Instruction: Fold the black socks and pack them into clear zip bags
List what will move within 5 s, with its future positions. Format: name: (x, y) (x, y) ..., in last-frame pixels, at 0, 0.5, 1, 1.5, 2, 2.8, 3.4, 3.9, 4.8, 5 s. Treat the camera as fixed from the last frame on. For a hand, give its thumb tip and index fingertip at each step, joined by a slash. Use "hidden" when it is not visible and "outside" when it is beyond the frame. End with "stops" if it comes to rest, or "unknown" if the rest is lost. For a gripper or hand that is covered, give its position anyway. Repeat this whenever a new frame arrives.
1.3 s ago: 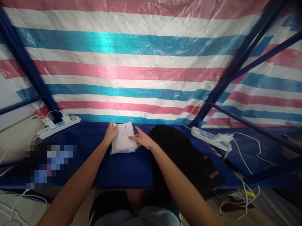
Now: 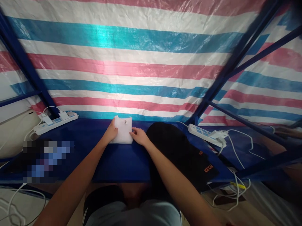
stack of frosted zip bags: (122, 131) (116, 133) (91, 129) (80, 130) stops
black sock with orange logo: (177, 155) (177, 155) (180, 158) (187, 156) (123, 156) (129, 145) (126, 154) (130, 157) (132, 139) (133, 142)
left hand: (117, 129)/(115, 118) (127, 132)/(127, 127) (106, 129)/(105, 127) (101, 126)/(100, 122) (116, 177)/(121, 166) (113, 144)/(116, 141) (120, 149)/(119, 145) (121, 185)/(131, 176) unknown
right hand: (130, 133)/(129, 130) (136, 124)/(136, 122) (150, 142)/(149, 134) (163, 128)/(161, 122) (136, 174)/(130, 164) (149, 141)/(145, 139) (129, 137)/(131, 129) (123, 150)/(123, 133) (135, 135)/(139, 127) (136, 138)/(136, 131)

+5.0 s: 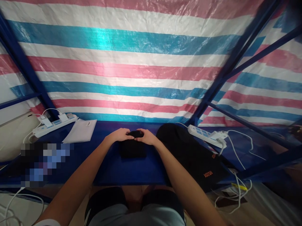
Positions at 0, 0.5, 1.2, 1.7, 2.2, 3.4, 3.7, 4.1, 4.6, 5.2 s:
black sock with orange logo: (133, 143) (136, 127) (137, 132) (138, 133) (137, 130) (136, 135) (135, 134) (137, 135) (136, 135) (136, 132)
left hand: (134, 138)/(129, 137) (132, 133)/(137, 130) (136, 135)/(137, 130) (135, 132)/(135, 132) (135, 137)/(138, 131) (133, 131)/(134, 130) (134, 135)/(133, 134) (135, 140)/(140, 128) (134, 142)/(134, 134) (134, 134)/(133, 129)
right hand: (136, 140)/(136, 132) (142, 134)/(138, 129) (143, 134)/(142, 131) (140, 138)/(137, 132) (140, 133)/(142, 132) (137, 137)/(136, 131) (138, 137)/(137, 133) (139, 130)/(138, 133) (135, 142)/(135, 127) (139, 136)/(139, 126)

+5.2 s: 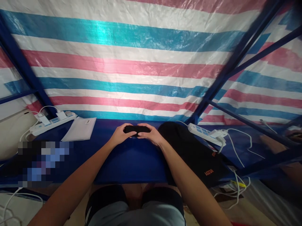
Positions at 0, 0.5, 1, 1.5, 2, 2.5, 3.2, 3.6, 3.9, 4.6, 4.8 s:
black sock with orange logo: (137, 130) (142, 127) (142, 127) (139, 131) (137, 131) (135, 133) (135, 133) (142, 128) (145, 127) (143, 132) (141, 131)
frosted zip bag with printed logo: hidden (81, 129) (81, 128) (130, 123) (130, 122) (132, 123) (128, 124) (134, 122) (134, 123) (131, 123) (130, 124)
left hand: (135, 132)/(134, 127) (108, 125)/(100, 123) (107, 126)/(98, 124) (121, 124)/(124, 120) (124, 126)/(126, 118) (127, 127)/(131, 126) (130, 129)/(134, 128) (126, 126)/(129, 124) (123, 124)/(127, 121) (123, 125)/(125, 124) (121, 127)/(126, 122)
right hand: (140, 135)/(140, 124) (143, 129)/(145, 124) (143, 129)/(145, 124) (141, 135)/(140, 126) (137, 135)/(137, 124) (137, 136)/(132, 127) (136, 136)/(131, 129) (144, 128)/(140, 122) (148, 127)/(144, 121) (144, 135)/(143, 127) (145, 134)/(143, 126)

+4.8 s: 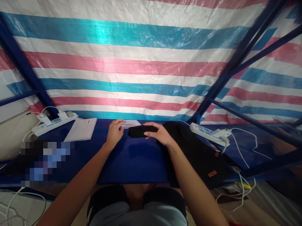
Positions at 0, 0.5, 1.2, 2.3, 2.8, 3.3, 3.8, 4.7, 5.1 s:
black sock with orange logo: (142, 131) (141, 128) (138, 130) (141, 129) (140, 129) (137, 132) (136, 131) (131, 127) (129, 128)
frosted zip bag with printed logo: (130, 124) (129, 125) (125, 124) (126, 126) (133, 126) (131, 131) (132, 131) (130, 127) (126, 127)
left hand: (122, 127)/(127, 122) (125, 133)/(131, 120) (132, 135)/(137, 124) (136, 136)/(140, 126) (132, 133)/(135, 123) (131, 137)/(134, 127) (133, 133)/(138, 128) (128, 127)/(131, 122) (135, 132)/(138, 131)
right hand: (145, 134)/(144, 126) (144, 127)/(145, 123) (140, 132)/(138, 126) (139, 131)/(141, 125) (141, 133)/(140, 128) (140, 138)/(137, 130) (141, 135)/(136, 130) (142, 130)/(140, 125) (140, 132)/(139, 127)

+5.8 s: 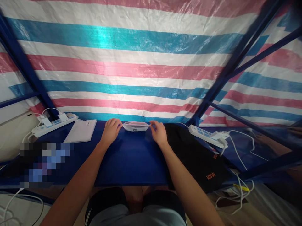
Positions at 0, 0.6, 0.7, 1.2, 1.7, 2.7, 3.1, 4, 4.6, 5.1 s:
black sock with orange logo: (136, 127) (136, 130) (136, 130) (108, 124) (55, 125) (59, 131) stops
frosted zip bag with printed logo: (136, 127) (135, 129) (135, 130) (108, 122) (55, 125) (59, 130) stops
black sock with orange logo: (190, 156) (190, 156) (190, 156) (190, 156) (190, 156) (190, 156) (190, 156) (137, 155) (130, 158) (132, 145)
left hand: (122, 126)/(123, 125) (130, 136)/(132, 136) (130, 135)/(131, 137) (97, 117)/(96, 118) (47, 117)/(43, 119) (97, 156)/(98, 144) (94, 153)/(94, 145) (101, 166)/(105, 154) (106, 179)/(116, 170) (118, 136)/(120, 136)
right hand: (151, 126)/(148, 123) (143, 134)/(140, 136) (143, 134)/(140, 136) (146, 129)/(144, 129) (156, 126)/(155, 128) (156, 126)/(155, 127) (156, 128)/(160, 127) (138, 167)/(130, 153) (166, 171)/(157, 167) (150, 136)/(148, 133)

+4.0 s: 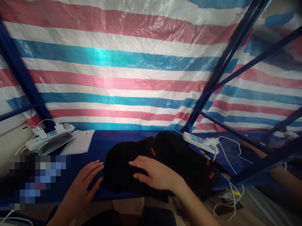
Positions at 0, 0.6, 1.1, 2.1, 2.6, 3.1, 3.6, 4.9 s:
black sock with orange logo: (134, 165) (129, 169) (129, 154) (127, 168) (127, 153) (130, 138) stops
left hand: (99, 179)/(103, 166) (104, 192)/(115, 182) (115, 146)/(118, 146) (125, 189)/(131, 181) (127, 144)/(125, 141) (126, 137)/(128, 136) (130, 151)/(130, 149) (130, 144)/(131, 140)
right hand: (136, 178)/(128, 164) (163, 179)/(155, 176) (147, 144)/(145, 141) (119, 172)/(115, 153) (132, 145)/(134, 137) (137, 140)/(135, 135) (137, 147)/(135, 144) (135, 142)/(134, 138)

